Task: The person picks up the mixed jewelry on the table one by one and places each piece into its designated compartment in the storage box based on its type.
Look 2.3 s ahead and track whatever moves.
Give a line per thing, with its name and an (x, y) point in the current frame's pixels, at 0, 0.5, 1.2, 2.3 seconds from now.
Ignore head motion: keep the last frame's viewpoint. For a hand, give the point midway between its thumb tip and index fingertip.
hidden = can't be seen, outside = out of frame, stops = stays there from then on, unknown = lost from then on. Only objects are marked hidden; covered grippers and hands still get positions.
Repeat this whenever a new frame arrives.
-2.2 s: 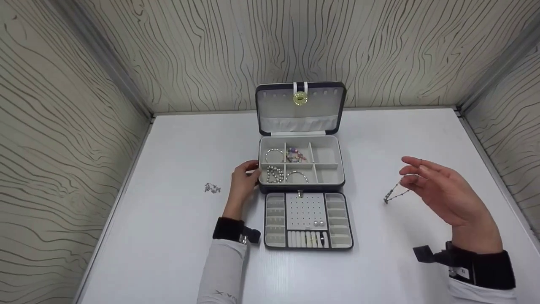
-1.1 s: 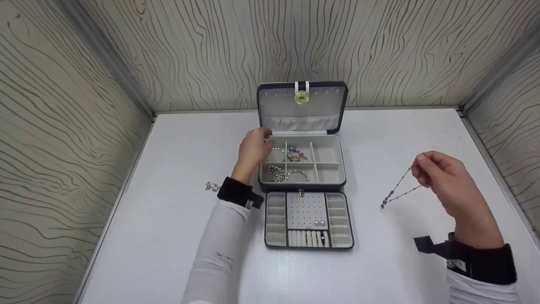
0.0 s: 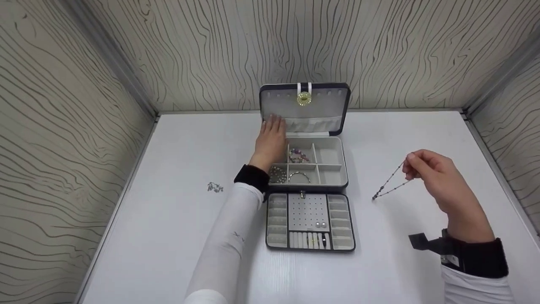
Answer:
thin dark chain necklace with pendant: (391, 183) (390, 185) (384, 175) (329, 112)
right hand: (410, 169) (407, 169) (399, 157) (340, 78)

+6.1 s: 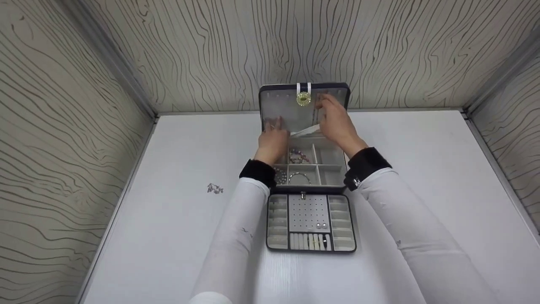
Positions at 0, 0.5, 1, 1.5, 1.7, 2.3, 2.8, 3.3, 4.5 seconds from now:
left hand: (293, 143) (293, 138) (291, 141) (270, 152) (258, 157) (222, 178) (216, 190) (217, 190) (219, 179)
right hand: (328, 120) (331, 129) (343, 145) (351, 158) (350, 160) stops

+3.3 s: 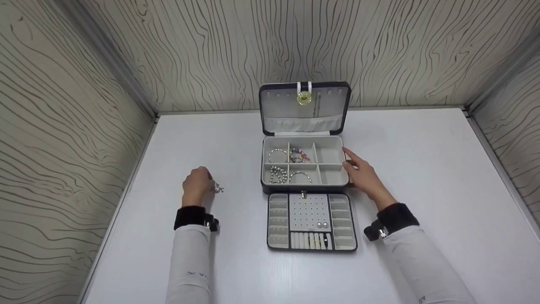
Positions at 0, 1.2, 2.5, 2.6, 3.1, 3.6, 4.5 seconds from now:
silver beaded chain necklace: (217, 187) (214, 179) (233, 159) (235, 164) (244, 162) (257, 160) (274, 152)
left hand: (218, 190) (220, 179) (247, 152) (247, 154) (255, 155) (269, 154) (285, 149)
right hand: (350, 162) (350, 162) (350, 162) (350, 162) (350, 162) (346, 157) (331, 137)

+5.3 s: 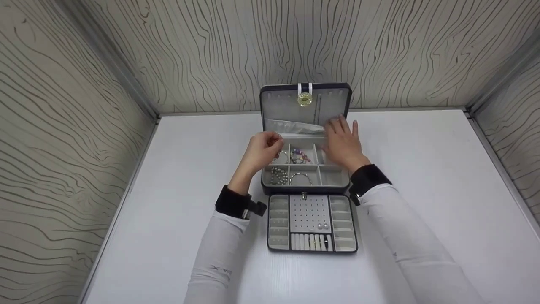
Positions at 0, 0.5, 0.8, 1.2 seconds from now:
silver beaded chain necklace: (279, 152) (280, 139) (280, 131) (286, 117)
left hand: (290, 149) (290, 137) (290, 123) (295, 109)

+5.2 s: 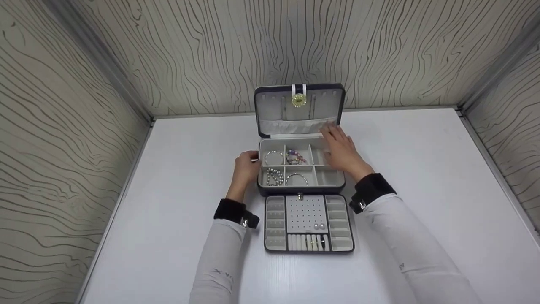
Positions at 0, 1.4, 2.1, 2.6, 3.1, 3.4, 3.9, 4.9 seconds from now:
jewelry tray with compartments: (309, 223) (309, 223) (309, 223) (309, 224) (309, 227) (310, 231) (309, 216) (302, 163)
left hand: (268, 164) (264, 197) (274, 222) (273, 227) (272, 231) (272, 236) (269, 221) (268, 169)
right hand: (330, 147) (360, 208) (352, 217) (352, 221) (354, 225) (354, 228) (355, 212) (349, 160)

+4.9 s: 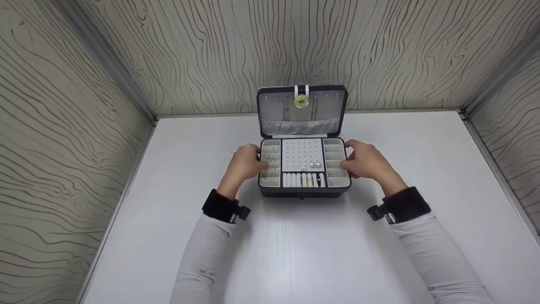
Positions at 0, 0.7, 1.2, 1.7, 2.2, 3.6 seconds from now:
right hand: (351, 162) (347, 157) (346, 162) (347, 162) (347, 162) (344, 106)

